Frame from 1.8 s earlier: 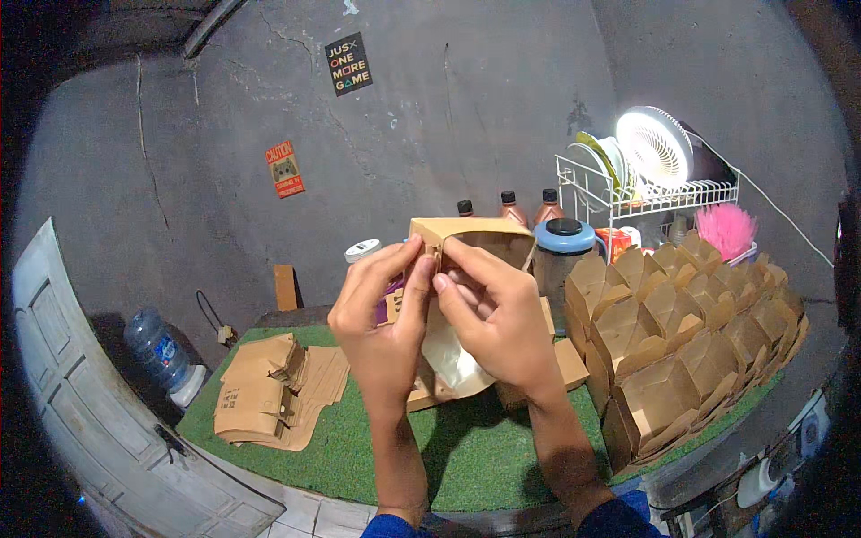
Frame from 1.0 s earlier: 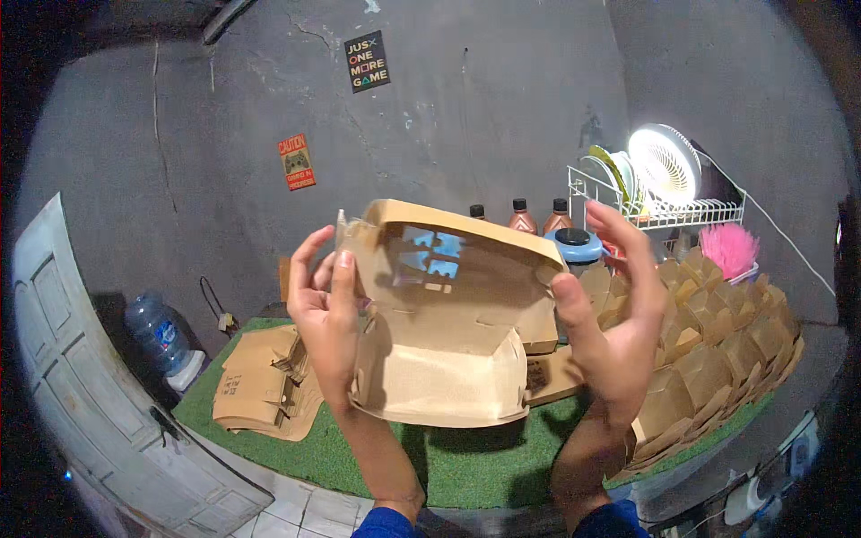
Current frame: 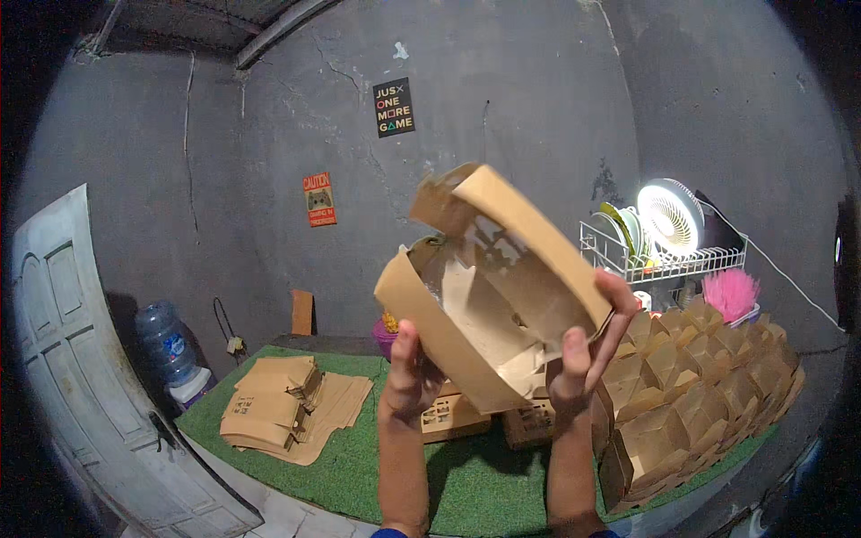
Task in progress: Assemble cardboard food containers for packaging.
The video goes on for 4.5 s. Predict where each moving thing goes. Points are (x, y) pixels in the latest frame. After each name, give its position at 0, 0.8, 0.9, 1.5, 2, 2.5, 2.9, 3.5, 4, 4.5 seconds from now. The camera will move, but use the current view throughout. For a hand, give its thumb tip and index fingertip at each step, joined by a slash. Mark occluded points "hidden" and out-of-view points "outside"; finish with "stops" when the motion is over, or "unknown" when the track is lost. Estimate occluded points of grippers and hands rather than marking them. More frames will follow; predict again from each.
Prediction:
brown cardboard EAT ME food box: (487, 289) (462, 284) (454, 290) (459, 285) (422, 307) (415, 311) (405, 315) (471, 348) (480, 341) (487, 345)
left hand: (370, 331)/(435, 306) (372, 294)/(421, 277) (375, 291)/(424, 274) (383, 300)/(419, 282) (364, 295)/(409, 278) (353, 293)/(405, 269) (342, 335)/(405, 284) (488, 429)/(462, 282) (490, 395)/(474, 272) (479, 361)/(484, 287)
right hand: (578, 328)/(606, 267) (534, 343)/(544, 267) (508, 358)/(524, 281) (503, 339)/(527, 283) (476, 393)/(475, 342) (470, 405)/(453, 327) (463, 421)/(429, 376) (486, 416)/(498, 330) (470, 392)/(498, 337) (457, 402)/(530, 323)

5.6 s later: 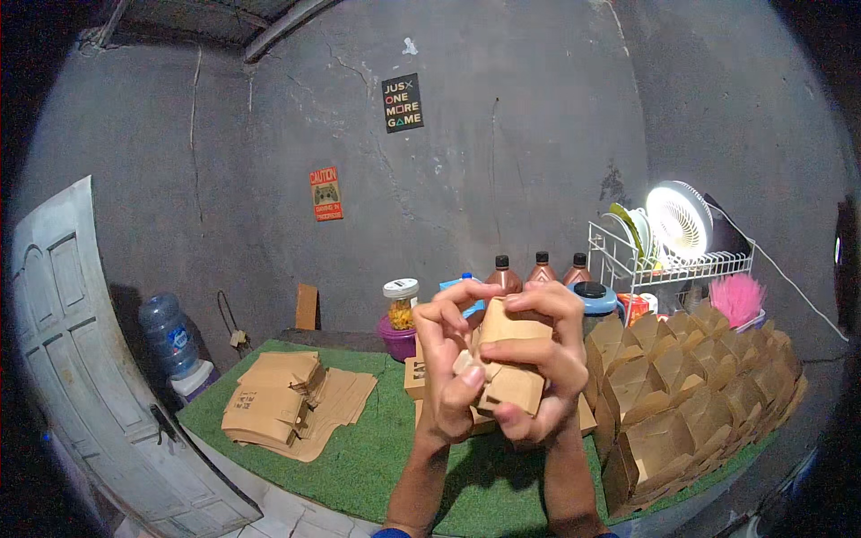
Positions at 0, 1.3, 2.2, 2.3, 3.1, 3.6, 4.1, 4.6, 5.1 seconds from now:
brown cardboard EAT ME food box: (511, 352) (427, 392) (481, 477) (481, 487) (500, 511) (503, 489) (524, 429) (509, 442) (523, 429)
left hand: (479, 363)/(472, 317) (377, 437)/(423, 338) (495, 440)/(497, 410) (499, 456)/(500, 420) (495, 486)/(496, 475) (502, 455)/(506, 451) (496, 417)/(489, 424) (494, 416)/(493, 413) (549, 396)/(541, 402)
right hand: (487, 408)/(489, 344) (477, 426)/(474, 351) (517, 451)/(516, 431) (515, 456)/(512, 438) (521, 476)/(512, 468) (542, 465)/(532, 446) (575, 453)/(583, 428) (546, 478)/(562, 463) (520, 473)/(552, 433)

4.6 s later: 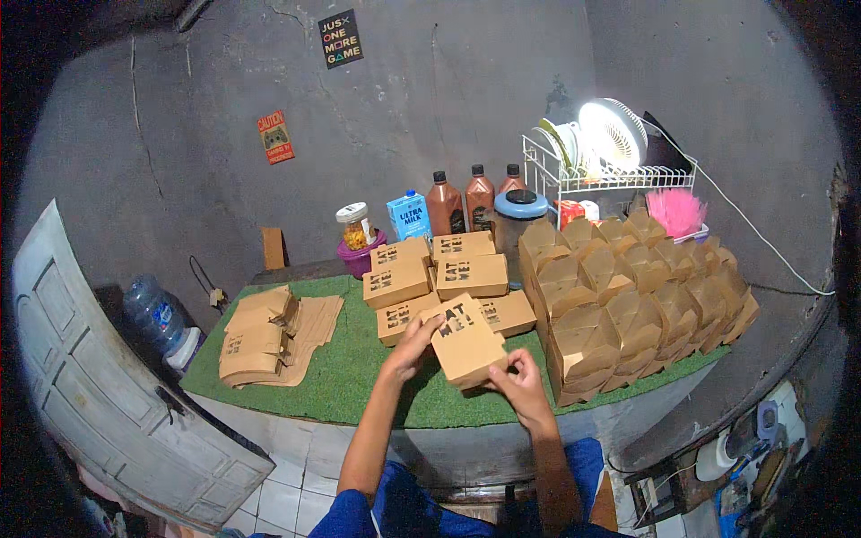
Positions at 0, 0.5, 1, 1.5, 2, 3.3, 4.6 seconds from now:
brown cardboard EAT ME food box: (464, 340) (476, 328) (489, 311) (491, 300) stops
left hand: (441, 314)/(443, 313) (491, 294)/(487, 301) (468, 304)/(461, 287) (465, 315)/(460, 295) (459, 300)/(442, 288) (375, 329)/(349, 312) (260, 352)/(259, 354)
right hand: (493, 368)/(507, 355) (468, 364)/(492, 326) (459, 345)/(487, 308) (461, 360)/(490, 318) (453, 384)/(463, 351) (454, 386)/(459, 370) (454, 385)/(457, 370)

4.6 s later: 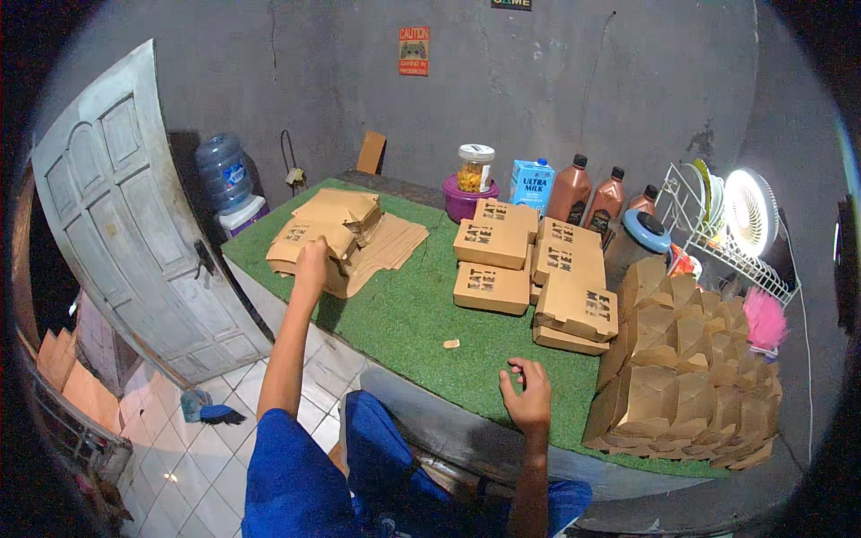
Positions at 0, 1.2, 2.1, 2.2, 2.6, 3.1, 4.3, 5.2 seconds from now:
brown cardboard EAT ME box blank: (320, 229) (305, 214) (452, 387) (459, 370) (448, 309) (504, 124) (586, 113) (561, 112)
left hand: (322, 250)/(320, 251) (273, 203)/(275, 213) (440, 278)/(431, 266) (439, 270)/(429, 258) (424, 213)/(399, 194) (516, 198)/(527, 161) (557, 213)/(564, 196) (535, 220)/(544, 199)
right hand: (503, 375)/(514, 362) (507, 377)/(516, 365) (469, 447)/(493, 410) (481, 431)/(496, 397) (524, 346)/(541, 305) (506, 263)/(557, 176) (554, 245)/(568, 227) (548, 246)/(560, 233)

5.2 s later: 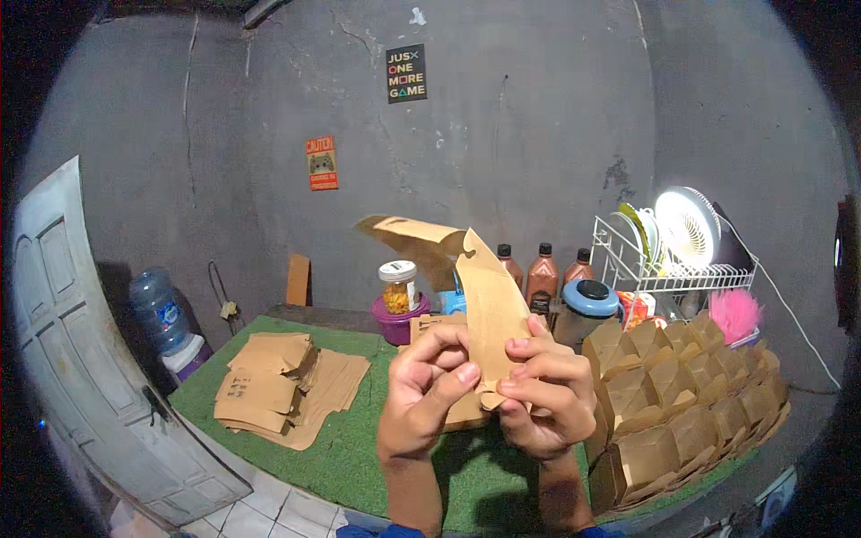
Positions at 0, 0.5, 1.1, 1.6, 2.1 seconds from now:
brown cardboard EAT ME box blank: (471, 289) (436, 319) (439, 334) (451, 323) (460, 302)
left hand: (471, 372)/(476, 341) (489, 404)/(498, 347) (505, 427)/(498, 351) (513, 409)/(501, 363) (479, 433)/(453, 385)
right hand: (491, 402)/(502, 384) (519, 394)/(537, 378) (535, 403)/(549, 396) (525, 391)/(551, 384) (511, 419)/(527, 408)

